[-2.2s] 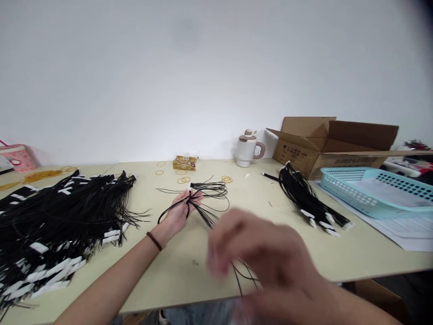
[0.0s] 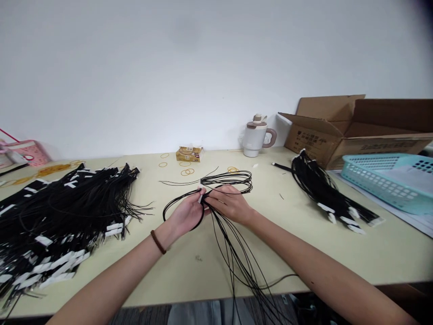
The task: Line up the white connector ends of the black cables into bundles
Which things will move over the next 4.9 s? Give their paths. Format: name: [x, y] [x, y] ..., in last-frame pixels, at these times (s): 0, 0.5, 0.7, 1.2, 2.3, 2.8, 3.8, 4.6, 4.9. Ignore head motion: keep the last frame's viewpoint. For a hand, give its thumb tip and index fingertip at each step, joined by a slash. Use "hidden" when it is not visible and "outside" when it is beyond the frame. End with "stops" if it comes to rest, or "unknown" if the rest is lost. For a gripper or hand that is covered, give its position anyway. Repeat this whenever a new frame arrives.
black cable harness with white connectors: [214, 211] [212, 211] [212, 210] [202, 207] [209, 208] [211, 211] [212, 213] [213, 216] [213, 217]
left hand: [206, 192]/[205, 193] [205, 191]/[204, 193] [204, 191]/[203, 193] [193, 185]/[192, 186] [201, 190]/[202, 191] [202, 189]/[207, 192] [202, 189]/[209, 192] [209, 191]/[211, 200] [209, 192]/[213, 200]
right hand: [212, 202]/[206, 200] [211, 203]/[205, 200] [211, 202]/[204, 200] [226, 181]/[218, 180] [217, 196]/[221, 203] [216, 197]/[221, 203] [217, 194]/[220, 199] [215, 197]/[212, 199] [216, 195]/[211, 198]

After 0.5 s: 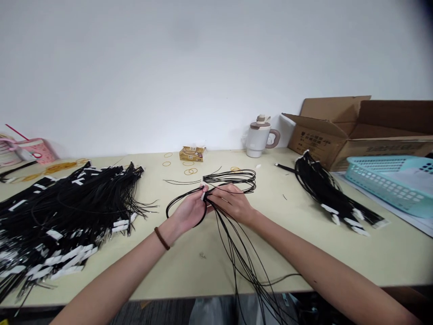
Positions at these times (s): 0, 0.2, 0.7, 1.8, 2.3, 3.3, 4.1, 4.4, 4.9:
black cable harness with white connectors: [216, 209] [216, 208] [206, 205] [212, 207] [215, 209] [215, 211] [216, 214] [216, 215] [209, 209]
left hand: [208, 190]/[208, 191] [208, 189]/[207, 191] [197, 184]/[196, 184] [205, 188]/[206, 189] [206, 187]/[211, 191] [206, 187]/[212, 190] [213, 190]/[215, 199] [212, 191]/[216, 198] [204, 189]/[206, 190]
right hand: [215, 201]/[209, 198] [215, 201]/[208, 198] [230, 180]/[223, 179] [221, 195]/[224, 201] [220, 195]/[224, 201] [221, 193]/[223, 198] [219, 195]/[215, 198] [220, 194]/[215, 197] [240, 179]/[231, 171]

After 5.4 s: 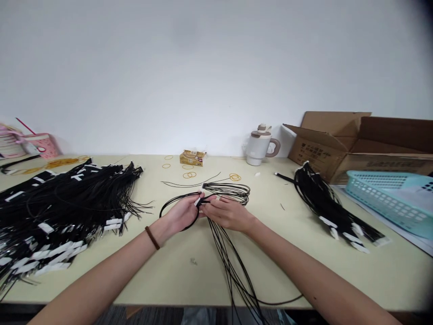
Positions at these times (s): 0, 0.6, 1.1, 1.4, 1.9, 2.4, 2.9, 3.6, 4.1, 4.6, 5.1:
black cable harness with white connectors: [211, 217] [204, 211] [203, 211] [205, 213] [207, 213] [208, 213] [207, 212] [208, 212] [207, 212] [209, 214] [210, 216]
left hand: [203, 196]/[206, 196] [199, 191]/[199, 191] [196, 188]/[198, 191] [201, 189]/[206, 192] [201, 190]/[208, 191] [201, 190]/[209, 191] [201, 189]/[206, 192] [201, 189]/[207, 193] [202, 190]/[206, 195] [202, 190]/[208, 194] [204, 190]/[201, 201]
right hand: [210, 211]/[203, 213] [212, 198]/[205, 200] [230, 183]/[227, 186] [214, 197]/[216, 203] [215, 196]/[217, 204] [215, 199]/[217, 206] [215, 198]/[214, 205] [213, 199]/[215, 206] [214, 199]/[215, 207] [213, 201]/[216, 206] [211, 200]/[211, 201]

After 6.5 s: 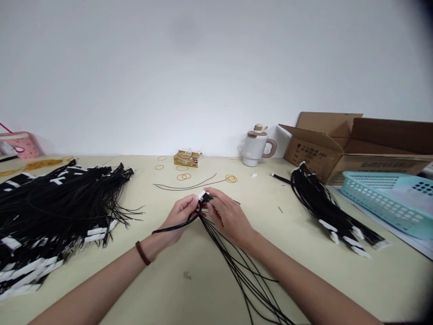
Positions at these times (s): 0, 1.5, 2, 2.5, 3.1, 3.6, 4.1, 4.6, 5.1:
black cable harness with white connectors: [207, 225] [202, 219] [207, 222] [206, 220] [193, 212] [197, 216] [201, 220] [201, 219] [205, 227]
left hand: [200, 198]/[203, 208] [195, 198]/[196, 198] [201, 201]/[200, 203] [199, 199]/[199, 201] [187, 192]/[187, 192] [190, 193]/[195, 196] [194, 195]/[199, 200] [194, 195]/[199, 200] [201, 201]/[208, 207]
right hand: [211, 206]/[207, 209] [216, 210]/[205, 212] [208, 213]/[201, 216] [207, 212]/[198, 212] [240, 175]/[236, 178] [216, 200]/[212, 200] [214, 202]/[213, 203] [214, 202]/[213, 204] [211, 205]/[208, 207]

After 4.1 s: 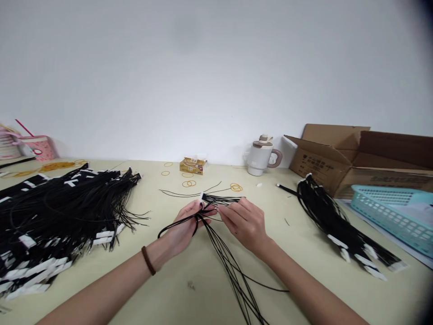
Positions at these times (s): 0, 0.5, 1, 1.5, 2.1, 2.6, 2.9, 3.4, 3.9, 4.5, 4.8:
black cable harness with white connectors: [208, 227] [208, 227] [212, 235] [213, 233] [210, 229] [210, 235] [210, 237] [203, 226] [208, 228] stops
left hand: [202, 202]/[206, 207] [202, 202]/[206, 207] [208, 209]/[215, 215] [207, 207]/[215, 211] [205, 208]/[205, 207] [208, 212]/[208, 212] [208, 212]/[209, 211] [197, 203]/[198, 203] [200, 202]/[206, 204] stops
right hand: [221, 211]/[220, 211] [221, 210]/[220, 212] [219, 214]/[215, 215] [220, 213]/[213, 211] [210, 224]/[205, 222] [210, 227]/[203, 226] [210, 227]/[202, 226] [255, 181]/[249, 182] [219, 211]/[219, 218] [220, 212]/[221, 220] [220, 212]/[222, 222]

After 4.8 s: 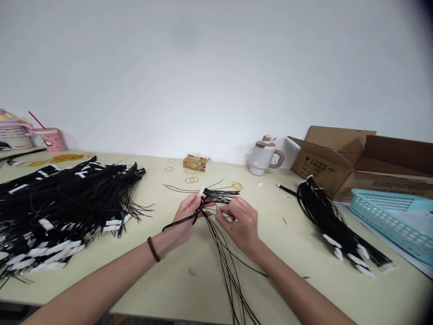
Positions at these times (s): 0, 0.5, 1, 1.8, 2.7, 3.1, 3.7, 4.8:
right hand: [220, 206]/[222, 215] [219, 207]/[222, 218] [219, 205]/[223, 217] [220, 206]/[222, 217] [220, 205]/[221, 215] [219, 205]/[218, 211] [215, 209]/[214, 214] [215, 209]/[212, 214]

